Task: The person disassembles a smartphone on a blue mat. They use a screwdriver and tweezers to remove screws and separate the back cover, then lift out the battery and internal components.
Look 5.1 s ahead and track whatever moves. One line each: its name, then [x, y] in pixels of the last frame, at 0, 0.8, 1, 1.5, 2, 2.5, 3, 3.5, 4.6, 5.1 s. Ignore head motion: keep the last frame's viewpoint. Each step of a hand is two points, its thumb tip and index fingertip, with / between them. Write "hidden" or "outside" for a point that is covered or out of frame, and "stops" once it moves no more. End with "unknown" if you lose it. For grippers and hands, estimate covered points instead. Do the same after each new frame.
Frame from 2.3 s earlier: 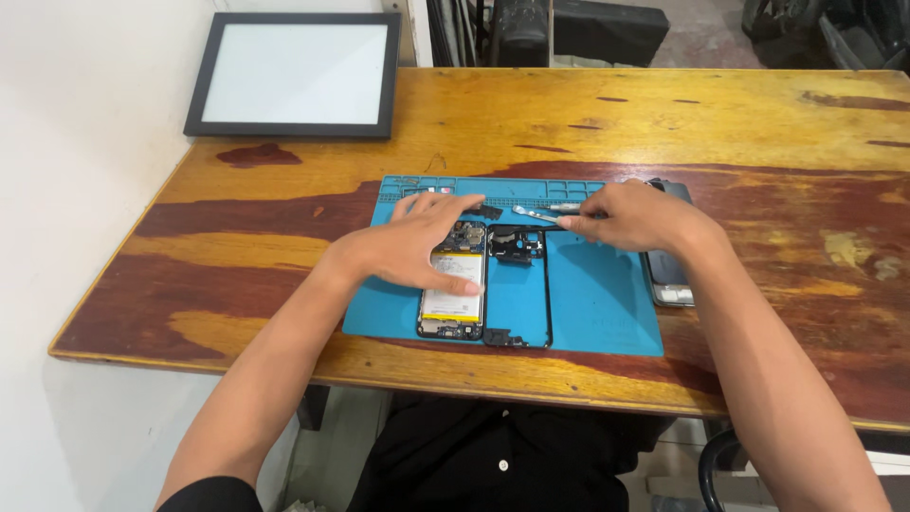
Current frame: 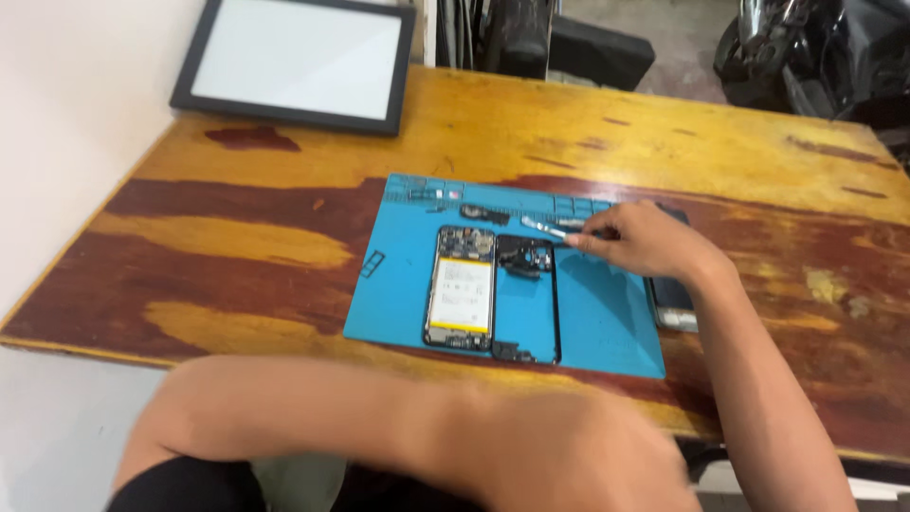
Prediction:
right hand: [571, 246]/[585, 246] [570, 238]/[588, 242] [572, 239]/[598, 249] [572, 249]/[597, 255] [571, 244]/[596, 255] [573, 247]/[596, 256] [574, 242]/[597, 245] [562, 251]/[585, 255] [566, 247]/[591, 252] [564, 255]/[596, 262]

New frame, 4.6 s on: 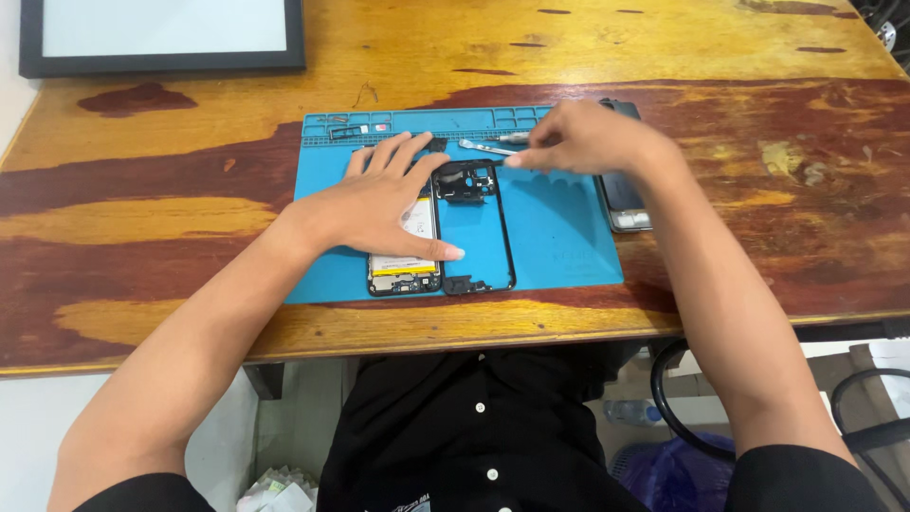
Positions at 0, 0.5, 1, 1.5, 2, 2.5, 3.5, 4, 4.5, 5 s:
black cleaning brush: [495, 164] [493, 177] [511, 162] [509, 152] [519, 162] [515, 156] [504, 165] [500, 192] [507, 158] [499, 160]
left hand: [450, 266]/[439, 156] [449, 265]/[438, 156] [448, 265]/[437, 156] [448, 264]/[436, 156] [447, 264]/[436, 158] [453, 257]/[431, 158] [458, 239]/[445, 161] [456, 240]/[442, 161] [455, 247]/[443, 159] [453, 249]/[439, 163]
right hand: [513, 168]/[543, 169] [513, 177]/[550, 180] [533, 167]/[568, 163] [533, 154]/[554, 149] [548, 164]/[575, 152] [539, 150]/[566, 150] [526, 173]/[557, 180] [517, 188]/[550, 191] [527, 164]/[568, 162] [521, 157]/[538, 149]

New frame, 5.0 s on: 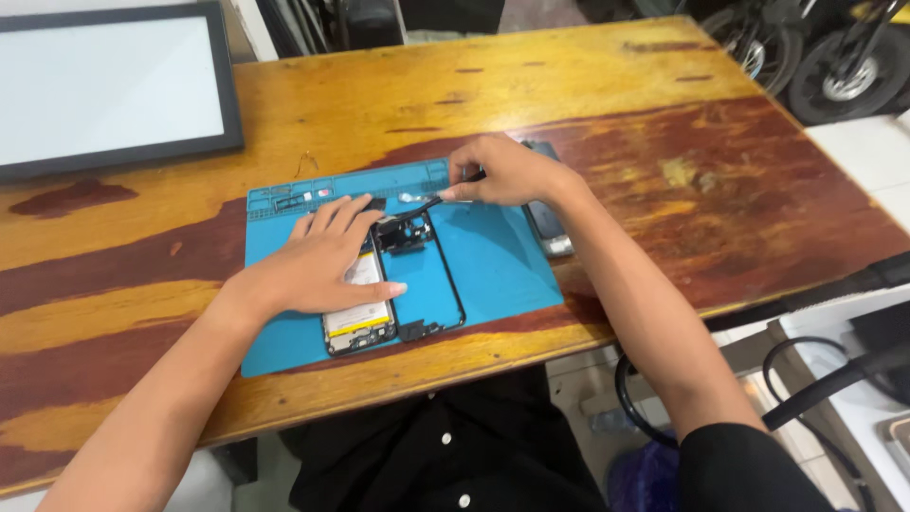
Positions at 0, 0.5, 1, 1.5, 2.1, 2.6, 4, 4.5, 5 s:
black cleaning brush: [429, 205] [439, 215] [419, 220] [414, 234] [420, 228] [419, 223] [414, 209] [424, 209] [423, 227]
left hand: [396, 294]/[373, 215] [396, 295]/[374, 212] [343, 235]/[338, 186] [329, 230]/[326, 220] [342, 238]/[324, 233] [349, 234]/[330, 234] [342, 204]/[336, 236] [337, 213]/[329, 236] [333, 215]/[331, 234]
right hand: [448, 199]/[463, 190] [450, 204]/[464, 206] [433, 212]/[462, 216] [427, 229]/[452, 224] [434, 225]/[478, 222] [428, 216]/[462, 214] [437, 207]/[451, 208] [451, 198]/[458, 199] [443, 223]/[464, 227]

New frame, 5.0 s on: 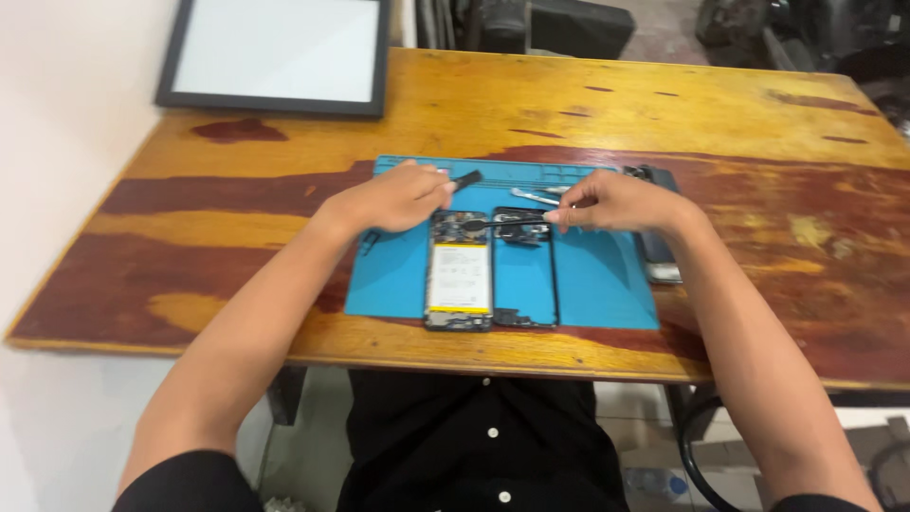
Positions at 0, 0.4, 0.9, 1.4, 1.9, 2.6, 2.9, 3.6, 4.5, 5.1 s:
black cleaning brush: [523, 220] [496, 222] [500, 220] [512, 221] [511, 223] [504, 222] [550, 176] [521, 192] stops
left hand: [447, 190]/[437, 209] [448, 188]/[437, 206] [445, 188]/[440, 202] [417, 226]/[423, 217] [430, 233]/[429, 224] [437, 235]/[430, 224] [447, 237]/[438, 226] [445, 237]/[441, 220] [418, 192]/[413, 183] [442, 195]/[428, 181]
right hand: [544, 220]/[560, 230] [525, 227]/[544, 237] [528, 224]/[547, 232] [541, 224]/[552, 226] [542, 225]/[562, 234] [533, 225]/[557, 229] [574, 174]/[598, 192] [565, 195]/[567, 187] [580, 225]/[582, 219] [587, 239]/[590, 230]

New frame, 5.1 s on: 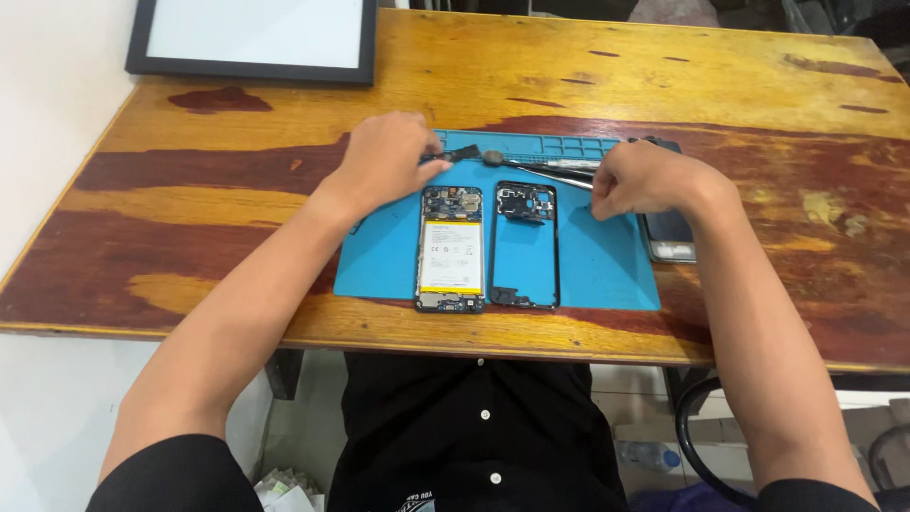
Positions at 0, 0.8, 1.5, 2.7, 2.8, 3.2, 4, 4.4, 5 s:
small black cover plate: [456, 154] [535, 193] [604, 197] [523, 183] [522, 183] [518, 192] [425, 118] [405, 165] [405, 174]
left hand: [449, 169]/[433, 154] [510, 190]/[507, 190] [498, 204]/[496, 201] [505, 212]/[503, 187] [506, 212]/[502, 189] [505, 217]/[496, 202] [417, 141]/[404, 125] [389, 188]/[365, 165] [407, 214]/[380, 182]
right hand: [603, 215]/[607, 206] [540, 173]/[534, 194] [618, 182]/[608, 177] [542, 159]/[543, 174] [541, 160]/[542, 174] [526, 172]/[527, 187] [553, 161]/[563, 149] [573, 153]/[580, 147] [573, 171]/[575, 162]

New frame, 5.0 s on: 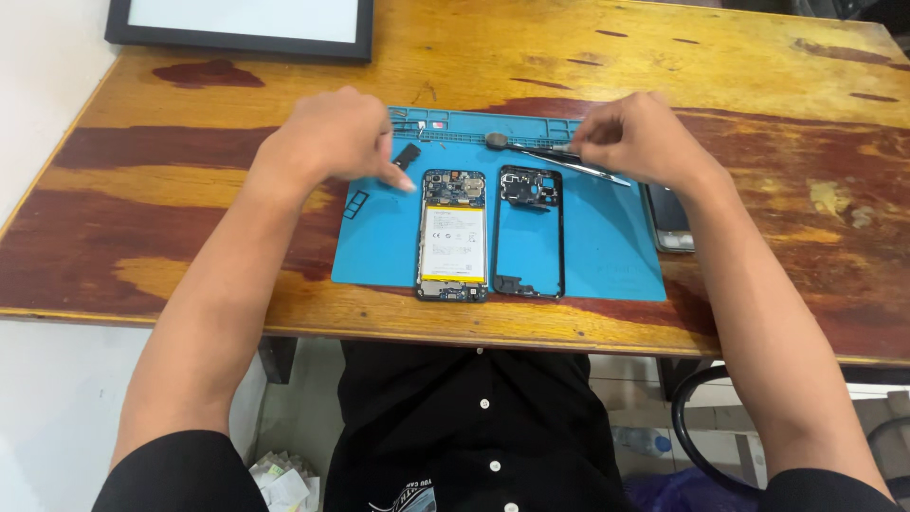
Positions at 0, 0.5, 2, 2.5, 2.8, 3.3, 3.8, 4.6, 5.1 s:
black cleaning brush: [545, 152] [543, 136] [534, 131] stops
black phone midframe: [529, 232] [529, 232] [563, 230] [575, 231] stops
flat metal pry tool: [576, 168] [559, 159] [554, 144] [559, 158] [560, 155] [562, 152] [557, 144] [563, 150] [565, 147]
left hand: [406, 198]/[377, 164] [427, 315]/[494, 178] [467, 279]/[477, 203] [484, 260]/[476, 174] [484, 255]/[473, 168] [483, 258]/[471, 177] [491, 255]/[494, 190] [498, 257]/[505, 213] [498, 256]/[497, 221]
right hand: [577, 153]/[579, 144] [584, 168]/[576, 149] [549, 162]/[537, 142] [552, 154]/[541, 124] [545, 152]/[545, 92] [544, 149]/[555, 74] [525, 162]/[536, 139] [548, 140]/[545, 136] [554, 130]/[548, 130]

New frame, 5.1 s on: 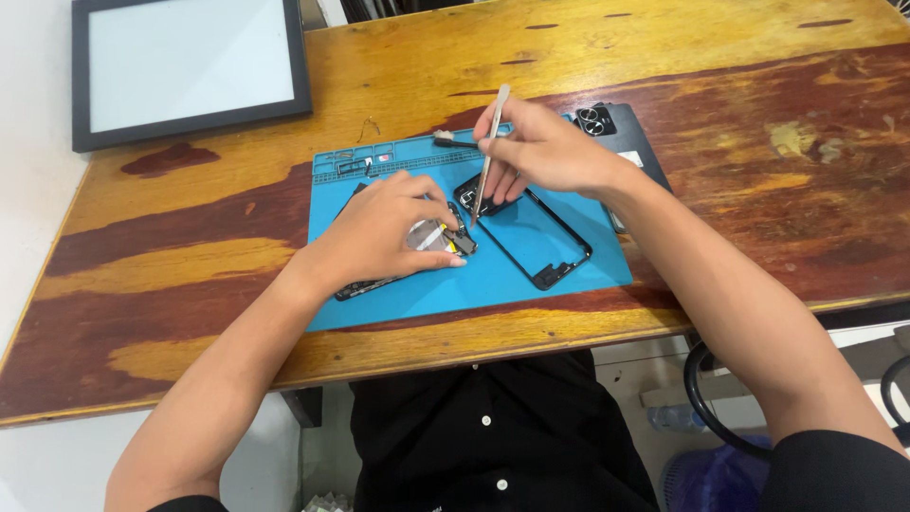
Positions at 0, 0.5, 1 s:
flat metal pry tool: [488, 155] [497, 139] [524, 90]
small speaker module: [462, 242] [479, 278] [479, 279]
left hand: [457, 271]/[451, 236] [467, 288]/[471, 256] [436, 274]/[428, 210]
right hand: [485, 138]/[481, 138] [493, 121]/[494, 123] [527, 99]/[515, 103]

